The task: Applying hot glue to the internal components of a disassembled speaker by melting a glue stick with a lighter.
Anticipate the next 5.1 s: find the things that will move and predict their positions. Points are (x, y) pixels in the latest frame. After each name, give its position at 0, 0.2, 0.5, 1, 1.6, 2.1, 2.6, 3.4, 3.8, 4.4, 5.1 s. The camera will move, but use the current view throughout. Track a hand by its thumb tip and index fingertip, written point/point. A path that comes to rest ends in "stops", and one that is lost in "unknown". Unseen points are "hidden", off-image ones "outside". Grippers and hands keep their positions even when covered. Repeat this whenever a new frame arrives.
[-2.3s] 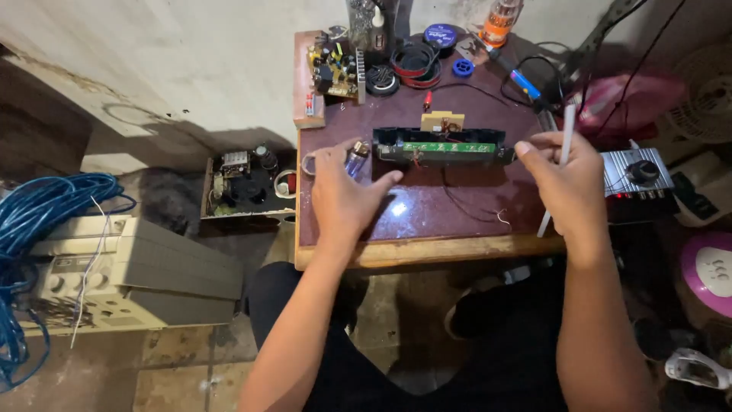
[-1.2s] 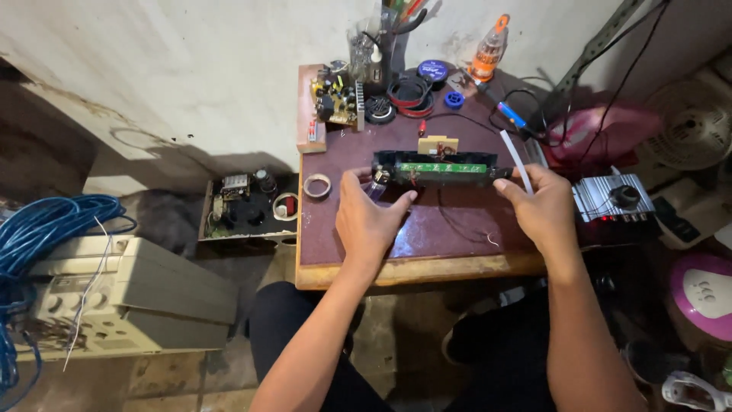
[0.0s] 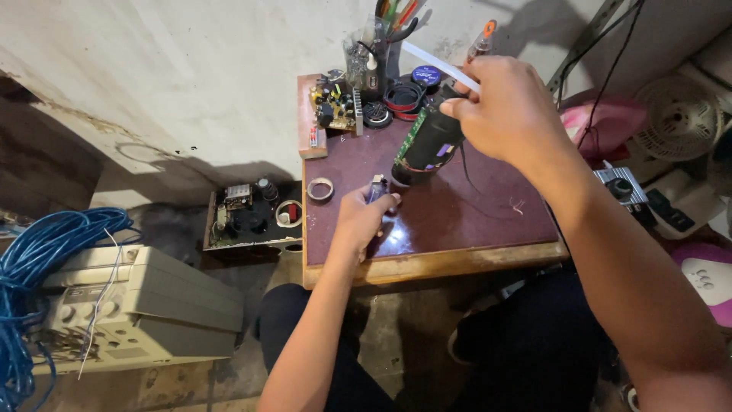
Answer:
black cylindrical speaker body: (430, 137) (417, 134) (414, 134) (414, 129) (421, 120) stops
white hot glue stick: (467, 81) (436, 70) (427, 67) (441, 53) (517, 189) (524, 211) (523, 175) (547, 176) (557, 190) (537, 193) (524, 196)
purple lighter: (376, 192) (351, 179) (351, 166) (349, 152) (417, 195) (407, 201) (399, 198) (420, 208) (430, 212) (415, 216) (415, 213)
left hand: (396, 198)/(393, 201) (371, 174)/(370, 170) (373, 158)/(373, 155) (372, 141)/(372, 138) (419, 193)/(431, 193) (403, 183)/(427, 196) (421, 191)/(421, 210) (441, 211)/(436, 204) (452, 216)/(444, 223) (420, 192)/(424, 228) (416, 195)/(427, 227)
right hand: (449, 106)/(468, 108) (416, 100)/(437, 98) (406, 101)/(430, 92) (398, 84)/(433, 78) (512, 172)/(499, 154) (489, 208)/(473, 184) (486, 207)/(475, 208) (523, 176)/(516, 169) (521, 185)/(518, 179) (496, 193)/(491, 186) (486, 194)/(483, 189)

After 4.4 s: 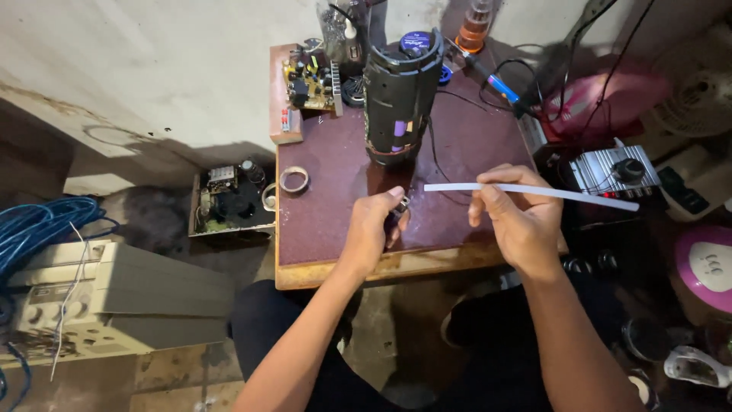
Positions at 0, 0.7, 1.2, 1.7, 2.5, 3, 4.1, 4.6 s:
white hot glue stick: (532, 190) (516, 193) stops

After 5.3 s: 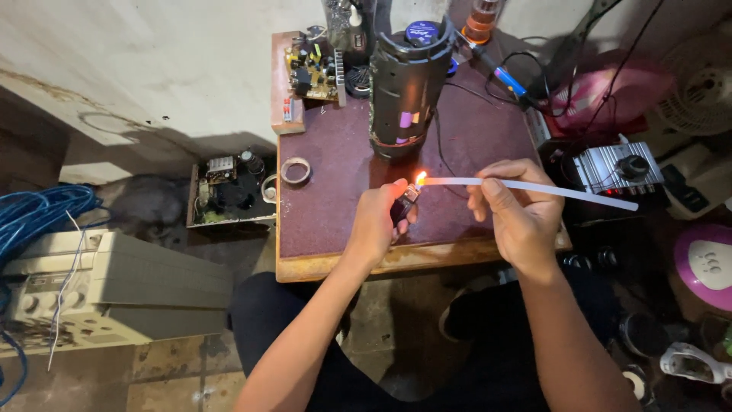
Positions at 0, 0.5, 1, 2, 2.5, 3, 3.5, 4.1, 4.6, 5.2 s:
white hot glue stick: (531, 187) (544, 186) (544, 185) (548, 188) (550, 199) (521, 190) (484, 208) (475, 202) (463, 200) (466, 196)
purple lighter: (403, 204) (414, 201) (415, 201) (344, 194) (334, 200) stops
left hand: (405, 181)/(417, 217) (417, 178)/(422, 213) (417, 180)/(424, 212) (347, 197)/(338, 188) (339, 93)/(316, 49) (381, 121)/(371, 33) (394, 146)/(390, 36) (387, 148)/(387, 40) stops
right hand: (487, 183)/(485, 177) (500, 179)/(496, 176) (501, 178)/(496, 175) (515, 184)/(510, 180) (515, 193)/(514, 191) (482, 179)/(479, 178) (445, 182)/(442, 174) (440, 180)/(440, 169) (432, 178)/(430, 167) (435, 171)/(434, 160)

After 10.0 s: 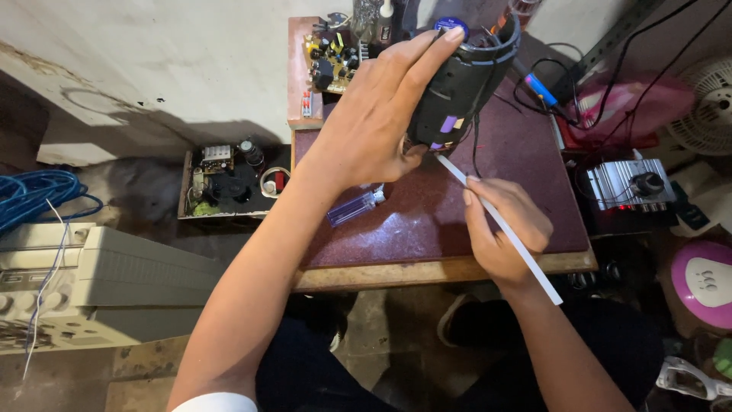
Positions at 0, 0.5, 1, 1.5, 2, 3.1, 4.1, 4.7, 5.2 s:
white hot glue stick: (503, 225) (498, 223) (577, 227) (580, 211) (574, 207) (573, 206) (568, 204) stops
right hand: (473, 188)/(470, 181) (466, 186)/(463, 178) (537, 204)/(530, 196) (552, 204)/(540, 206) (546, 201)/(536, 203) (542, 201)/(532, 205) (538, 200)/(531, 202) stops

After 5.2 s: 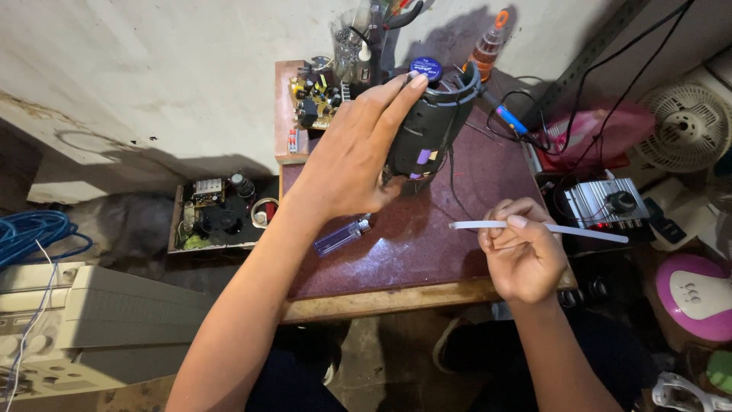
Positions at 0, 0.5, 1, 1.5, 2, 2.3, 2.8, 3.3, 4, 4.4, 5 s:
white hot glue stick: (540, 227) (541, 228) (546, 226) (550, 225) (549, 227) (553, 227) (553, 227) (553, 227) (557, 232) (563, 234) (482, 282)
purple lighter: (342, 236) (342, 236) (350, 232) (357, 229) (373, 226) (393, 214) (400, 207) (399, 200) (379, 219) (378, 220) (261, 166)
left hand: (401, 181)/(416, 83) (406, 179)/(419, 83) (387, 171)/(397, 141) (357, 245)/(344, 229) (404, 211)/(371, 248) (398, 203)/(384, 234) (396, 200)/(387, 230) (395, 186)/(389, 223) (378, 202)/(373, 240) (376, 223)/(369, 225) (239, 151)/(262, 188)
right hand: (513, 224)/(504, 225) (514, 224)/(506, 225) (520, 220)/(510, 220) (524, 216)/(512, 215) (524, 218)/(511, 215) (525, 218)/(514, 215) (527, 219)/(516, 215) (526, 219)/(515, 215) (532, 227)/(519, 220) (536, 230)/(522, 221) (427, 279)/(420, 257)

